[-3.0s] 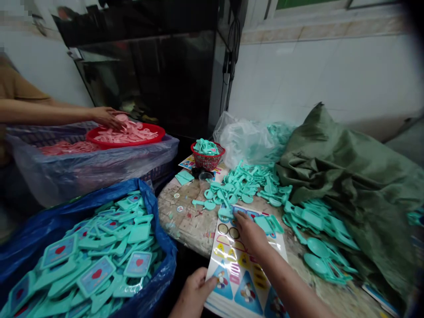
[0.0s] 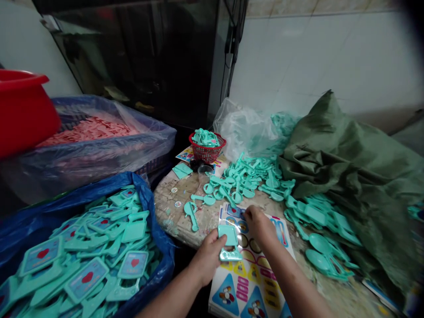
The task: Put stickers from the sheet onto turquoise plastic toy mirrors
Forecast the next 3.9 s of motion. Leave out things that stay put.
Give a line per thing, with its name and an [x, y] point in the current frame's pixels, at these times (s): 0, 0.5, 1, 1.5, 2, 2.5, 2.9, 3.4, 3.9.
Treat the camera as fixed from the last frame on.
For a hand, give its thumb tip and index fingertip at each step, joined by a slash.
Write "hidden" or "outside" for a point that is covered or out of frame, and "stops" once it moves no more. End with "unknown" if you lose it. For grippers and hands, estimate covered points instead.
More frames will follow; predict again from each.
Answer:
turquoise square toy mirror: [229, 240] [224, 230] [224, 233] [225, 235] [232, 254] hidden hidden hidden hidden
blue heart sticker: [234, 210] [234, 210] [234, 211] [233, 211] [261, 202] [237, 261] [236, 269] [235, 267] [236, 276]
left hand: [233, 235]/[234, 231] [232, 236]/[233, 233] [233, 238]/[234, 236] [233, 238]/[234, 236] [234, 239]/[234, 237] [217, 241]/[241, 247] [219, 250]/[243, 254] [218, 250]/[241, 253] [239, 274]/[246, 262]
right hand: [247, 214]/[246, 216] [245, 216]/[245, 220] [245, 213]/[245, 215] [238, 215]/[243, 219] [272, 206]/[279, 219] [248, 269]/[257, 276] [248, 276]/[257, 281] [247, 277]/[256, 280] [244, 287]/[255, 295]

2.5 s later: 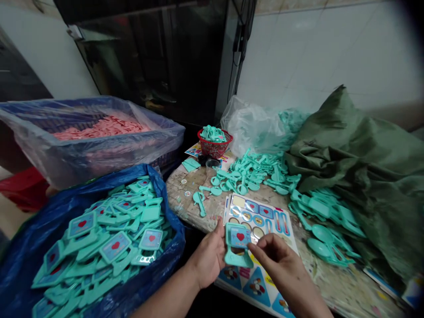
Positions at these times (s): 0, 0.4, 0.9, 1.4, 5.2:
turquoise square toy mirror: [238, 243] [239, 250] [238, 251] [237, 255] hidden
blue heart sticker: [240, 237] [239, 242] [238, 242] [239, 247] hidden
left hand: [223, 220]/[244, 227] [224, 227]/[246, 232] [224, 227]/[244, 231] [241, 245]/[248, 238] unknown
right hand: [250, 244]/[258, 251] [250, 248]/[257, 255] [248, 251]/[257, 255] [246, 258]/[255, 266] unknown

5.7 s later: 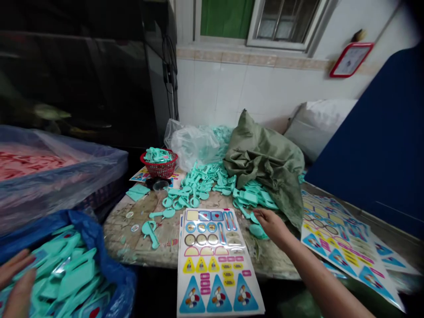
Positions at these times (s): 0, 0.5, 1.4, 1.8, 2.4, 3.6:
turquoise square toy mirror: hidden [251, 185] [194, 237] [194, 237] [194, 238] [195, 262]
blue heart sticker: [205, 216] [205, 216] [205, 216] [205, 216] [204, 216] [201, 255]
right hand: [255, 214]/[252, 214] [255, 186]/[255, 191] [216, 214]/[214, 217] [217, 218]/[217, 221] [214, 218]/[216, 222] [210, 258]/[219, 264]

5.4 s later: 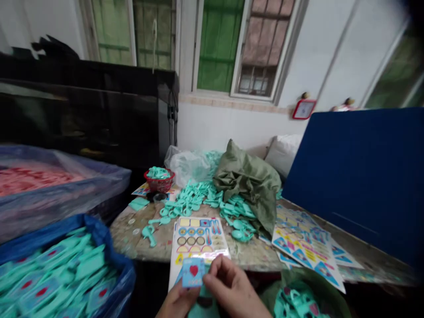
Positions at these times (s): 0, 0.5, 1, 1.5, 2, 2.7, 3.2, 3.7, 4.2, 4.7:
turquoise square toy mirror: hidden [192, 276] [188, 276] [187, 273] [189, 298] hidden hidden hidden [195, 266] [189, 267]
blue heart sticker: [193, 272] [198, 266] [192, 267] [191, 265] [190, 256] [163, 303] [154, 304] [176, 265] [191, 236] [196, 255]
right hand: [204, 274]/[215, 278] [206, 270]/[216, 276] [200, 273]/[209, 276] [199, 272]/[207, 274] [202, 261]/[213, 265] [170, 305]/[183, 308] [163, 306]/[178, 306] unknown

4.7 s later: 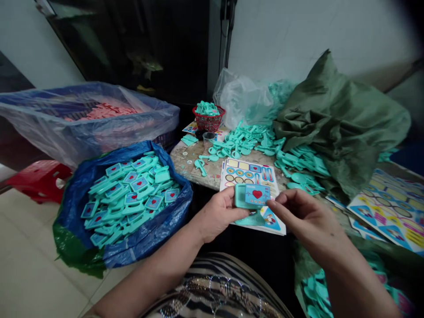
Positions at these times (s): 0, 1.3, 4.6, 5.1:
turquoise square toy mirror: [248, 202] [239, 201] hidden hidden
blue heart sticker: [257, 194] [240, 195] hidden hidden
left hand: [259, 215]/[260, 193] [245, 214]/[252, 191] [199, 182]/[197, 179] unknown
right hand: [266, 203]/[274, 206] [251, 201]/[259, 206] [260, 166]/[256, 171] [285, 154]/[288, 156]

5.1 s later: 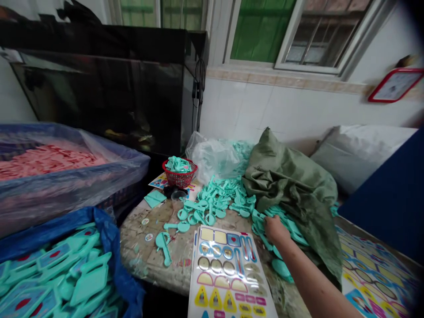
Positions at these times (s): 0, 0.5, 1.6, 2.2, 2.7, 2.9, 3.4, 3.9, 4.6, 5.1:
turquoise square toy mirror: hidden [208, 307] [224, 255] [229, 257] [223, 259] [225, 267] outside outside outside outside
blue heart sticker: [234, 239] [234, 239] [234, 239] [233, 238] [235, 230] [234, 258] [242, 295] [250, 306] [249, 309] [243, 312]

